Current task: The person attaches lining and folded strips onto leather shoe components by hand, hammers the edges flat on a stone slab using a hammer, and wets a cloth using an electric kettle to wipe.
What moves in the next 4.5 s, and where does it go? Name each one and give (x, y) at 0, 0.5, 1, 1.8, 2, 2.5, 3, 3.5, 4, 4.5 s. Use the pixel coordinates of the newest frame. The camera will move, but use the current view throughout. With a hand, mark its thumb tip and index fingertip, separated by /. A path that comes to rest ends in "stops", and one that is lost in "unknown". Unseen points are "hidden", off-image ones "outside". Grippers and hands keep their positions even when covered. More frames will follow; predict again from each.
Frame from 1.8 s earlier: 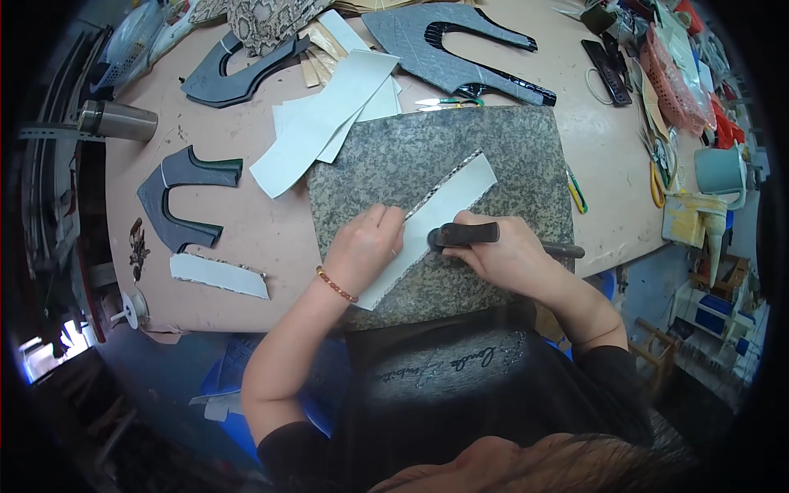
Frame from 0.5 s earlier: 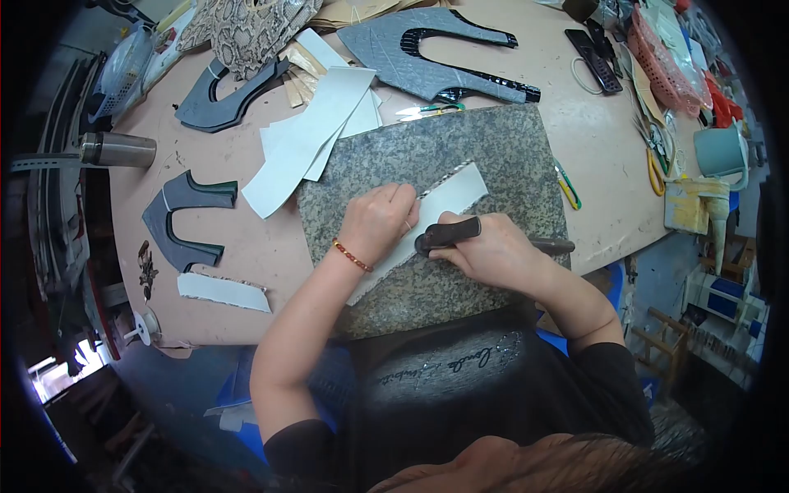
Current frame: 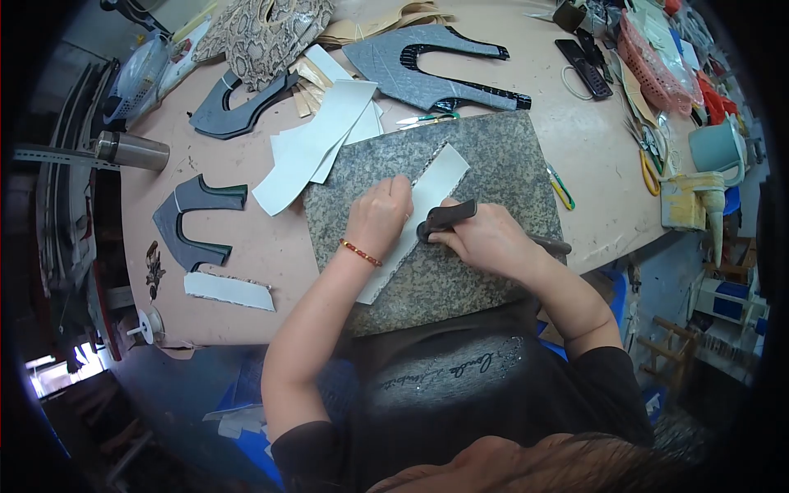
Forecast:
hammer with wooden handle: (483, 227) (480, 218) (482, 214) (486, 186) (486, 181) (462, 209) (430, 218) (461, 204) (446, 209) (418, 255)
white-lined leather strip with folded snakeskin edge: (414, 222) (411, 222) (409, 225) (405, 230) (408, 227) (403, 233) (397, 243) (425, 198) (426, 201) (414, 210)
left hand: (406, 194)/(398, 196) (403, 200)/(404, 190) (411, 190)/(402, 188) (380, 230)/(393, 207) (381, 229)/(392, 205) (369, 241)/(374, 224) (349, 275)/(351, 262) (371, 246)/(375, 231) (357, 279)/(359, 265) (348, 307)/(348, 293)
right hand: (433, 238)/(445, 226) (430, 224)/(441, 212) (430, 221)/(443, 209) (427, 183)/(441, 172) (422, 177)/(437, 165) (403, 207)/(414, 197) (370, 229)/(379, 220) (399, 211)/(412, 198) (386, 222)/(395, 211) (367, 280)/(371, 264)

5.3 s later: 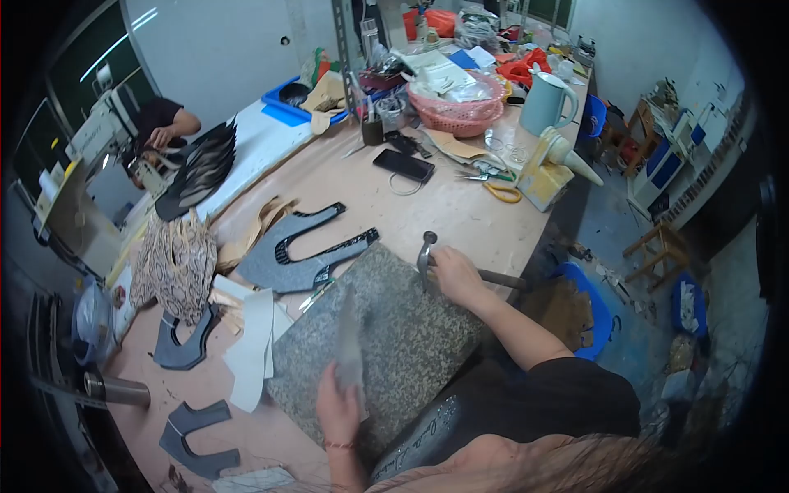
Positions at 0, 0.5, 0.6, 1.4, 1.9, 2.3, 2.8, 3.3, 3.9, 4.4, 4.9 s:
hammer with wooden handle: (459, 267) (477, 263) stops
white-lined leather strip with folded snakeskin edge: (349, 351) (232, 453) (234, 455) (229, 446) (229, 446) hidden hidden hidden hidden hidden hidden
clear plastic bag with tissue pack: (466, 86) (466, 86) (466, 86) (466, 86) (466, 86) (466, 86) (466, 86) (474, 107) (468, 112) (470, 114) (471, 78)
left hand: (354, 393)/(326, 367) (223, 459)/(194, 462) (230, 463)/(202, 467) unknown
right hand: (433, 273)/(433, 261) (456, 284)/(454, 271) (457, 305)/(456, 294) (513, 373)/(516, 364) (582, 360)/(586, 353) (611, 165)/(612, 156) (553, 103)/(550, 99) (489, 90)/(483, 85) (457, 79)/(455, 82) (481, 96)/(485, 94) (499, 74)/(494, 70)

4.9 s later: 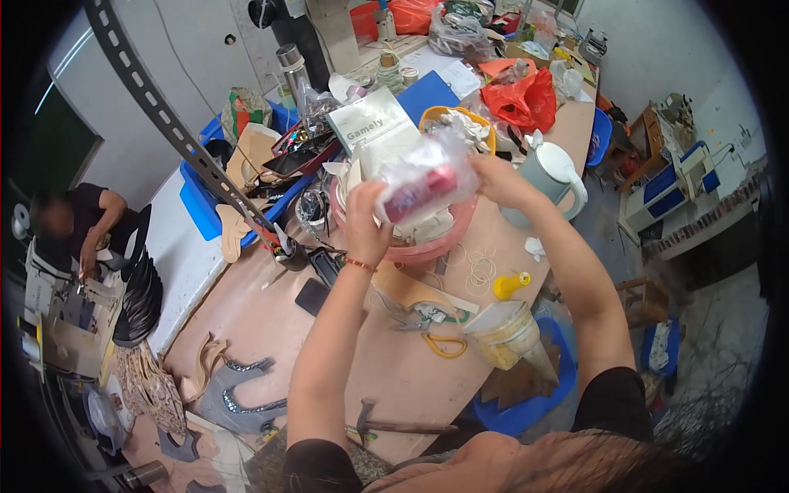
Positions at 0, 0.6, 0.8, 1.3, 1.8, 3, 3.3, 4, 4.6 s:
clear plastic bag with tissue pack: (425, 182) (416, 209) (417, 212) (428, 203) stops
white tissue cloth: hidden hidden hidden (465, 220) (413, 352) (399, 434) (402, 434) (392, 437) (393, 434)
small crumpled white tissue wad: (535, 139) (535, 139) (535, 139) (535, 139) (574, 179) (570, 201) (568, 200) (547, 136) (528, 140)
left hand: (387, 214)/(383, 180) (409, 230)/(386, 197) (411, 242)/(397, 206) (451, 236)/(414, 179) (416, 380)/(401, 355) (390, 424)/(392, 417) (394, 426)/(396, 420) (390, 439)/(389, 428) (388, 434)/(388, 424)
right hand: (471, 181)/(465, 169) (442, 197)/(440, 193) (432, 195)/(431, 184) (490, 219)/(482, 206) (580, 181)/(595, 174) (568, 193)/(568, 195) (563, 200)/(567, 193) (543, 144)/(548, 135) (534, 132)/(534, 127)

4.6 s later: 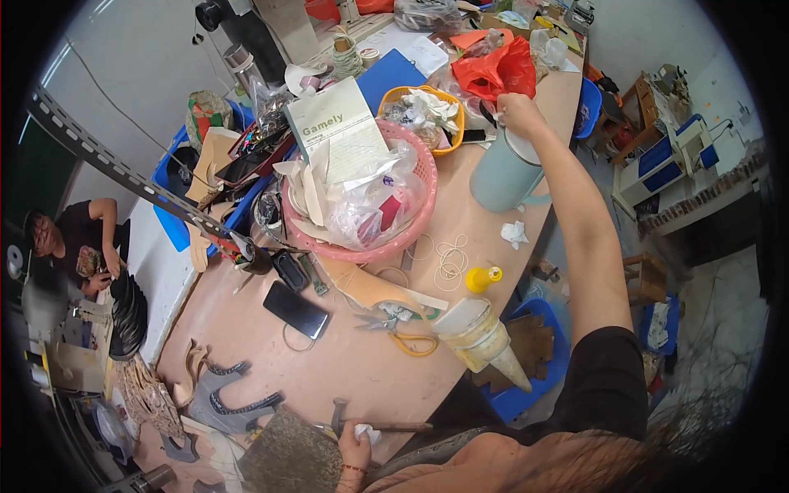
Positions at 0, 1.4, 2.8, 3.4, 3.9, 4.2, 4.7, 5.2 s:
white tissue cloth: (366, 433) (542, 365) (584, 279) (549, 321) (530, 382) (486, 406) (422, 412) (414, 408)
pale blue electric kettle: (508, 171) (636, 312) (632, 289) (612, 229) (500, 159) stops
small crumpled white tissue wad: (499, 117) hidden hidden hidden hidden (556, 164) (484, 109) (482, 116)
left hand: (362, 433)/(361, 423) (543, 359)/(547, 352) (581, 276)/(582, 267) (547, 317)/(550, 313) (532, 380)/(531, 370) (486, 404)/(485, 394) (419, 411)/(417, 398) (410, 408)/(408, 396)
right hand: (503, 108)/(504, 102) (658, 320)/(661, 311) (650, 290)/(649, 283) (645, 240)/(648, 226) (530, 164)/(535, 154) (545, 163)/(549, 144) (488, 107)/(481, 96) (495, 115)/(485, 110)

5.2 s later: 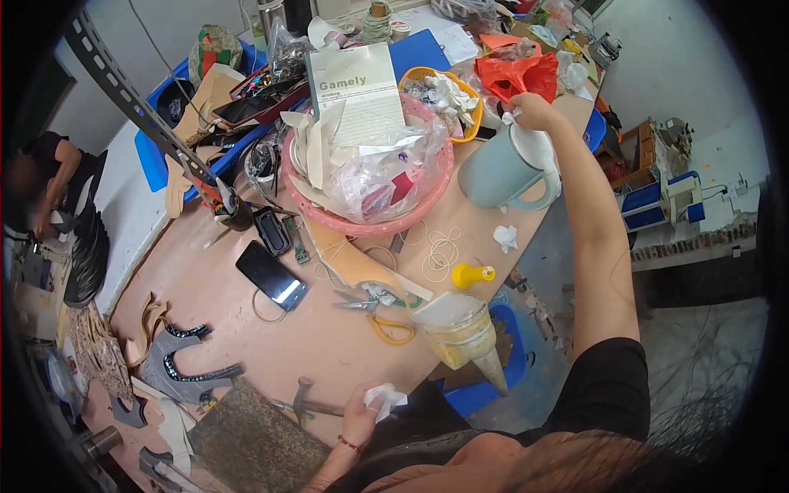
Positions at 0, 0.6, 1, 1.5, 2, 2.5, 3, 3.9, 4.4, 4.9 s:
white tissue cloth: (386, 398) (366, 381) outside hidden hidden hidden hidden hidden hidden outside
small crumpled white tissue wad: (509, 117) (509, 109) (518, 111) (531, 116) stops
left hand: (382, 398)/(381, 385) (343, 374)/(355, 354) outside unknown
right hand: (519, 119)/(510, 112) (510, 108)/(513, 102) (554, 245)/(560, 232) (508, 421)/(511, 421) (493, 429)/(494, 428) (493, 417)/(494, 417) stops

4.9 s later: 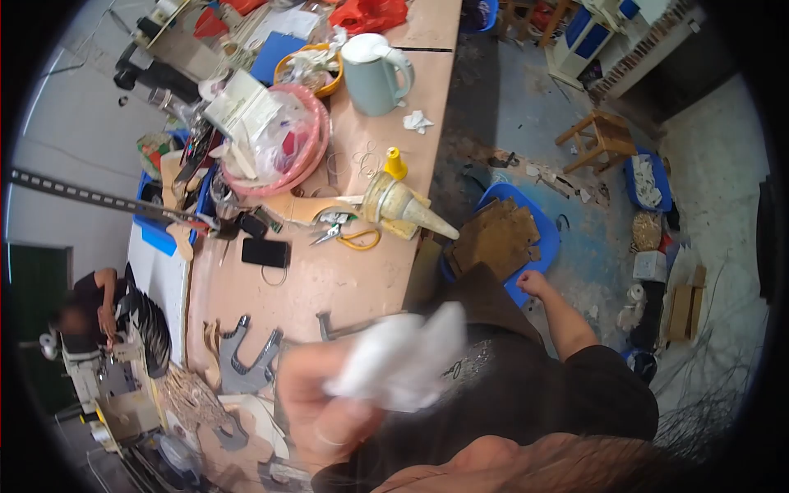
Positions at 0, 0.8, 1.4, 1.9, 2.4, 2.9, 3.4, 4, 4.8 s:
white tissue cloth: (401, 357) (360, 343) (366, 294) (371, 293) (368, 308) (479, 431) (518, 425) (492, 451) (484, 450)
left hand: outside (320, 359)/(308, 309) (344, 302)/(344, 269) (350, 298)/(352, 270) (338, 301)/(339, 280) (340, 315)/(338, 303) (347, 311)/(348, 300) (349, 315)/(349, 305) (350, 318)/(348, 306)
right hand: (517, 285)/(518, 284) (503, 270)/(505, 265) (391, 269)/(380, 280) (394, 279)/(384, 283) (389, 310)/(364, 287) (506, 458)/(468, 478) (535, 452)/(516, 470) (540, 464)/(522, 475) (491, 463)/(466, 466)

